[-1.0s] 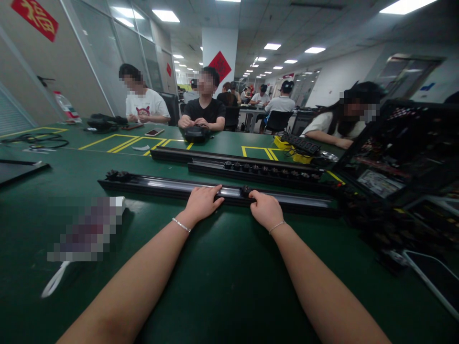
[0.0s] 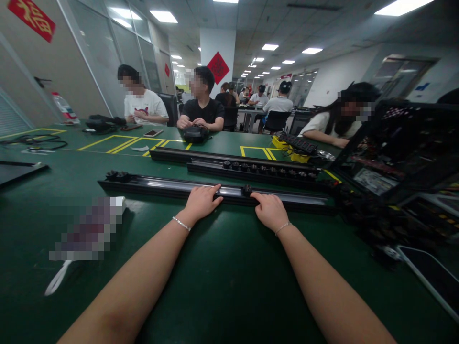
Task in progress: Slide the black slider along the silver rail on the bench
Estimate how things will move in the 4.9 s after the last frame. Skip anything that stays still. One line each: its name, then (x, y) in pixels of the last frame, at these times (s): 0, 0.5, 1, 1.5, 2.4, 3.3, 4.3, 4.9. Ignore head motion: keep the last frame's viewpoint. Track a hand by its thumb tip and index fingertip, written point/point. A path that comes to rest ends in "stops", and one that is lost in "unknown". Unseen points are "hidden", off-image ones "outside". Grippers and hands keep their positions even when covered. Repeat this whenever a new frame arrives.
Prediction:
black slider: (247, 191) (252, 192) (254, 192) (257, 192) (263, 192) (266, 193) (272, 191) (276, 191)
right hand: (261, 205)/(251, 197) (264, 203)/(255, 197) (266, 202)/(258, 198) (269, 201)/(260, 198) (273, 200)/(266, 199) (277, 199)/(270, 201) (267, 194)/(273, 185) (272, 195)/(278, 185)

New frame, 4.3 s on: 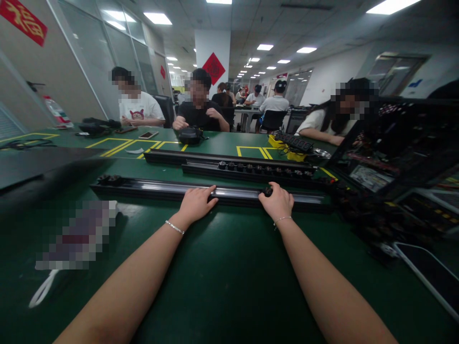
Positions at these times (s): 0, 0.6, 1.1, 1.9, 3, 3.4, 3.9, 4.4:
black slider: (268, 190) (272, 190) (277, 190) (283, 191) (289, 191) (293, 192) (296, 192) (299, 193)
right hand: (263, 194)/(269, 185) (268, 194)/(274, 184) (273, 195)/(278, 185) (278, 194)/(284, 185) (284, 195)/(292, 185) (288, 195)/(294, 185) (290, 195)/(297, 185) (294, 196)/(299, 187)

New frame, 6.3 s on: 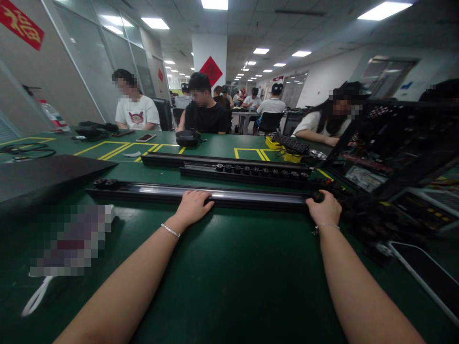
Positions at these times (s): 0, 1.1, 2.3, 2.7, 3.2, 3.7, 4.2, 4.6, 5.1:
black slider: (318, 197) (323, 197) (334, 198) (342, 200) (371, 198) hidden hidden hidden hidden
left hand: (213, 201)/(212, 197) (213, 201)/(212, 197) (213, 201)/(211, 198) (213, 202)/(207, 203) (213, 202)/(207, 203) (213, 202)/(208, 201) (202, 190)/(201, 185) (146, 183)/(123, 175) (140, 185)/(125, 181)
right hand: (309, 199)/(318, 192) (315, 200)/(321, 192) (325, 201)/(332, 195) (334, 202)/(341, 196) (362, 203)/(382, 191) unknown

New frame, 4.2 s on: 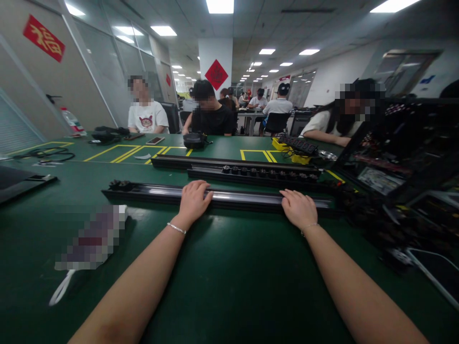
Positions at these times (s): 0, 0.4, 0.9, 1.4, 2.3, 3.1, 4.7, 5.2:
black slider: (125, 184) hidden hidden hidden (146, 187) (150, 187) (157, 187) (160, 187)
left hand: (210, 192)/(208, 187) (155, 185)/(135, 177) (150, 187)/(136, 183) (153, 187)/(139, 181) (154, 187)/(138, 187) (158, 188)/(144, 187) (164, 188)/(157, 185) unknown

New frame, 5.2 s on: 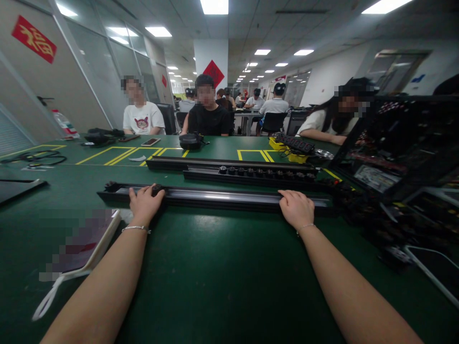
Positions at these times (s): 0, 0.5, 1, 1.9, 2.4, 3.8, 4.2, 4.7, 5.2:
black slider: (154, 189) (157, 189) (160, 190) (167, 190) (169, 191) (175, 191) (179, 191) stops

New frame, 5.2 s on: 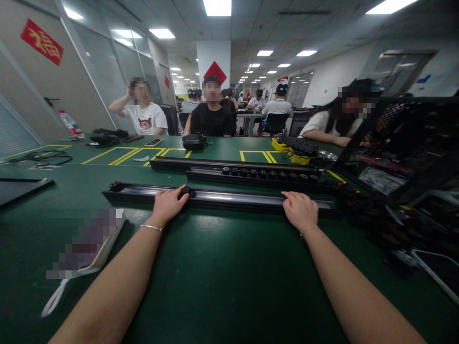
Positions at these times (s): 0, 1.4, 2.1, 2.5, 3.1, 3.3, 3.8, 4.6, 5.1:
black slider: (185, 191) (192, 192) (194, 192) (195, 192) (196, 193) (197, 193) (199, 194) (202, 194) (204, 194)
left hand: (187, 194)/(184, 187) (194, 195)/(190, 188) (196, 196)/(191, 187) (198, 197)/(192, 186) (201, 198)/(192, 187) (203, 199)/(194, 187) (204, 200)/(195, 187) (206, 201)/(200, 188) (206, 201)/(201, 189)

